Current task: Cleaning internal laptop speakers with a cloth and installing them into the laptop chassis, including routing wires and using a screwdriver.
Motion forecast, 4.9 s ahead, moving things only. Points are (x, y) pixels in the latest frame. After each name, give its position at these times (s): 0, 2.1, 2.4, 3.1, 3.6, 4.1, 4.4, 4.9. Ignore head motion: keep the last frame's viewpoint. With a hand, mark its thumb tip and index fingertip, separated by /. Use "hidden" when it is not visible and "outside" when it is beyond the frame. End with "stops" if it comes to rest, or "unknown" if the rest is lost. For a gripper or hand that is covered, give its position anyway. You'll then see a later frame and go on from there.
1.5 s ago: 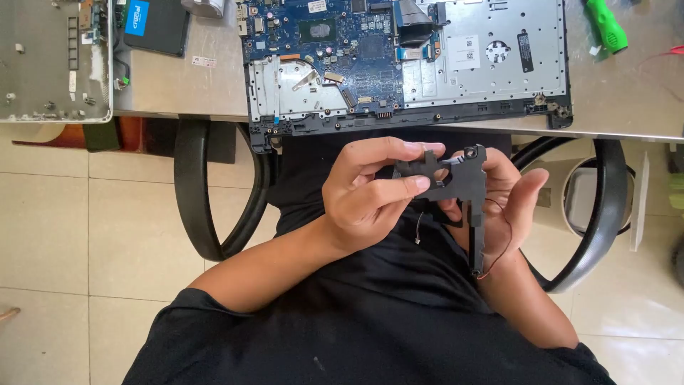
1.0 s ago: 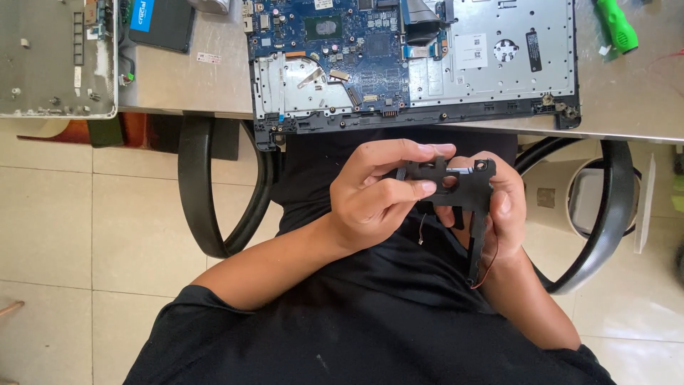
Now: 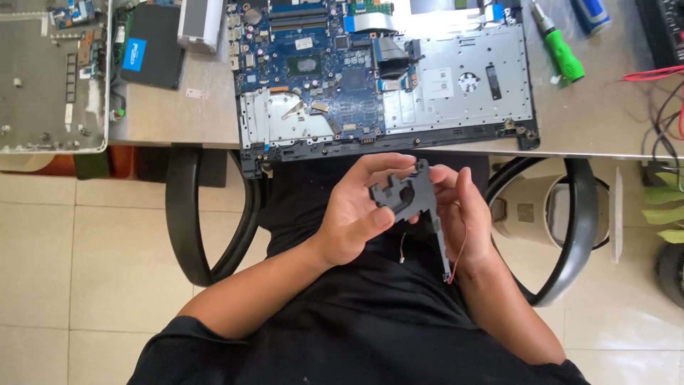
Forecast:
black speaker with long thin arm: (415, 195) (454, 53) hidden hidden hidden (452, 56) (436, 63) (425, 50)
stained white cloth: hidden hidden (433, 70) (428, 58) (438, 62) (487, 75) (544, 53) (415, 100)
left hand: (388, 213)/(406, 165) (415, 69)/(432, 30) (399, 94)/(432, 66) (407, 101)/(443, 61) (414, 80)/(429, 33) (441, 64)/(458, 26) (425, 71)/(440, 37) (397, 77)/(424, 35)
right hand: (466, 173)/(428, 177) outside (454, 113)/(480, 65) (433, 96)/(440, 84) (436, 118)/(441, 101) (529, 78)/(515, 46) (605, 67)/(561, 9) (438, 170)/(457, 144)

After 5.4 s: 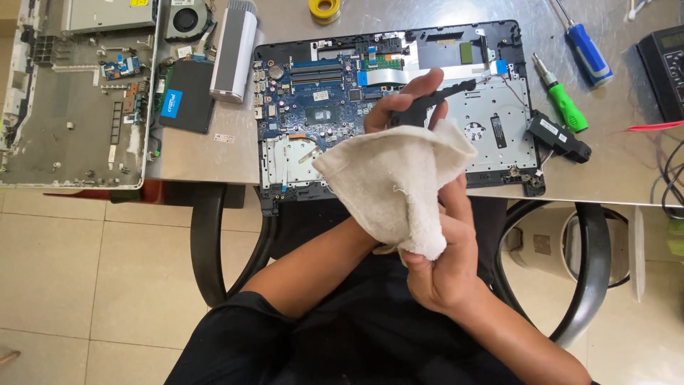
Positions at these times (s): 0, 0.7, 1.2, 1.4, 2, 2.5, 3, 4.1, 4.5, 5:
black speaker with long thin arm: (417, 109) (424, 122) (405, 115) (407, 117) hidden hidden (404, 127) (428, 124) (424, 121) (477, 132)
black rectangular speaker: (558, 137) (558, 137) (558, 137) (558, 137) (558, 137) (558, 137) (558, 137) hidden hidden (582, 149)
stained white cloth: (398, 184) (378, 200) (526, 164) (552, 173) (449, 134) (466, 127) (608, 176) (575, 140) (587, 153) (627, 178)
left hand: (435, 155)/(416, 94) (417, 158)/(418, 116) (357, 121)/(395, 92) (359, 122)/(398, 93) (399, 156)/(411, 133) (401, 153)/(419, 133) (368, 131)/(393, 103) (436, 138)/(412, 101) (436, 133)/(418, 98) (500, 174)/(505, 147)
right hand: (412, 254)/(416, 219) (405, 261)/(407, 241) (580, 221)/(565, 151) (608, 224)/(607, 148) (432, 209)/(456, 179) (459, 181)/(480, 168) outside (563, 164)/(591, 161) (568, 171)/(592, 154) (581, 184)/(620, 152)

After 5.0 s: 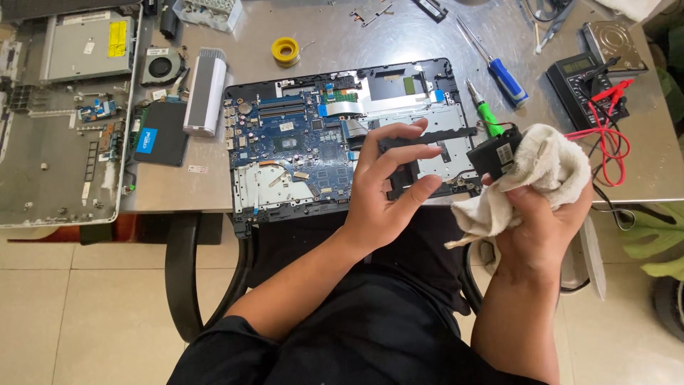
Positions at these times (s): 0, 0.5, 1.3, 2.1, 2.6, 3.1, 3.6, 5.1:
black speaker with long thin arm: (411, 143) (373, 218) (369, 150) (328, 152) (325, 176) (338, 176) (330, 192) (302, 206)
black rectangular speaker: (497, 153) (376, 159) (346, 198) (359, 176) (369, 187) (368, 199) (377, 199) (446, 124)
stained white cloth: (534, 173) (439, 157) (421, 180) (495, 127) (498, 110) (481, 124) stops
left hand: (433, 176)/(434, 154) (369, 178)/(376, 163) (356, 201)/(359, 182) (329, 184)/(341, 175) (363, 187)/(346, 201) (366, 190)/(365, 198) (371, 198)/(365, 188) (262, 170)/(321, 149)
right hand: (505, 182)/(531, 155) (424, 170)/(452, 151) (406, 182)/(448, 181) (519, 153)/(546, 117) (441, 167)/(485, 105) (394, 178)/(369, 186) (386, 188)/(397, 182) (463, 127)/(461, 149)

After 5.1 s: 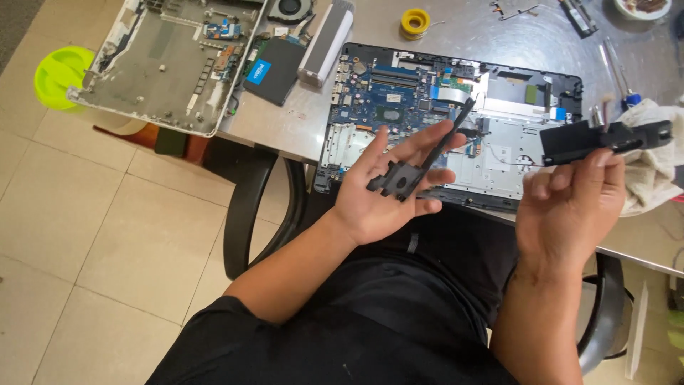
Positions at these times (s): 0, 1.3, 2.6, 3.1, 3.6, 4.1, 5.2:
black speaker with long thin arm: (406, 176) (415, 246) (350, 80) (376, 4) (401, 34) (455, 169) (435, 147)
black rectangular speaker: (602, 139) (580, 145) hidden hidden hidden (604, 28) (403, 78)
left hand: (382, 128)/(446, 126) (412, 266)/(423, 228) (351, 85)/(337, 34) outside (389, 27)/(398, 8) (442, 133)/(480, 95) (414, 90)/(411, 83)
right hand: (603, 149)/(589, 171) (566, 182)/(604, 153) unknown

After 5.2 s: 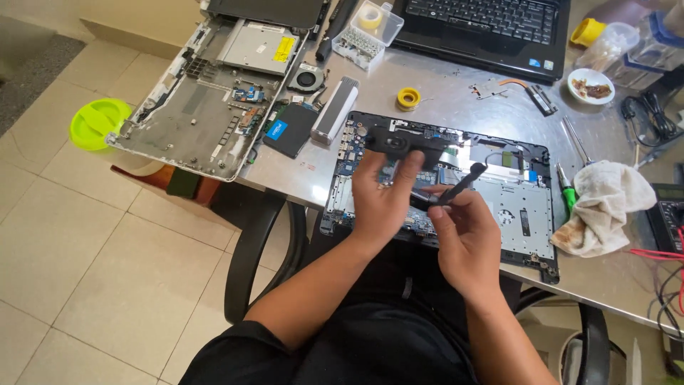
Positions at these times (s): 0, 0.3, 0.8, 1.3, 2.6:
black speaker with long thin arm: (432, 199) (520, 161) (542, 139) (534, 152) (534, 164)
black rectangular speaker: (406, 143) (363, 93) (393, 67) (387, 91) (387, 103)
left hand: (415, 153)/(412, 147) (383, 111)/(355, 86) (390, 79)/(381, 42) (380, 101)/(381, 74) (378, 111)/(386, 90)
right hand: (435, 206)/(441, 202) (536, 162)/(532, 145) (548, 123)/(538, 121) (540, 139)/(536, 133) (534, 154)/(541, 148)

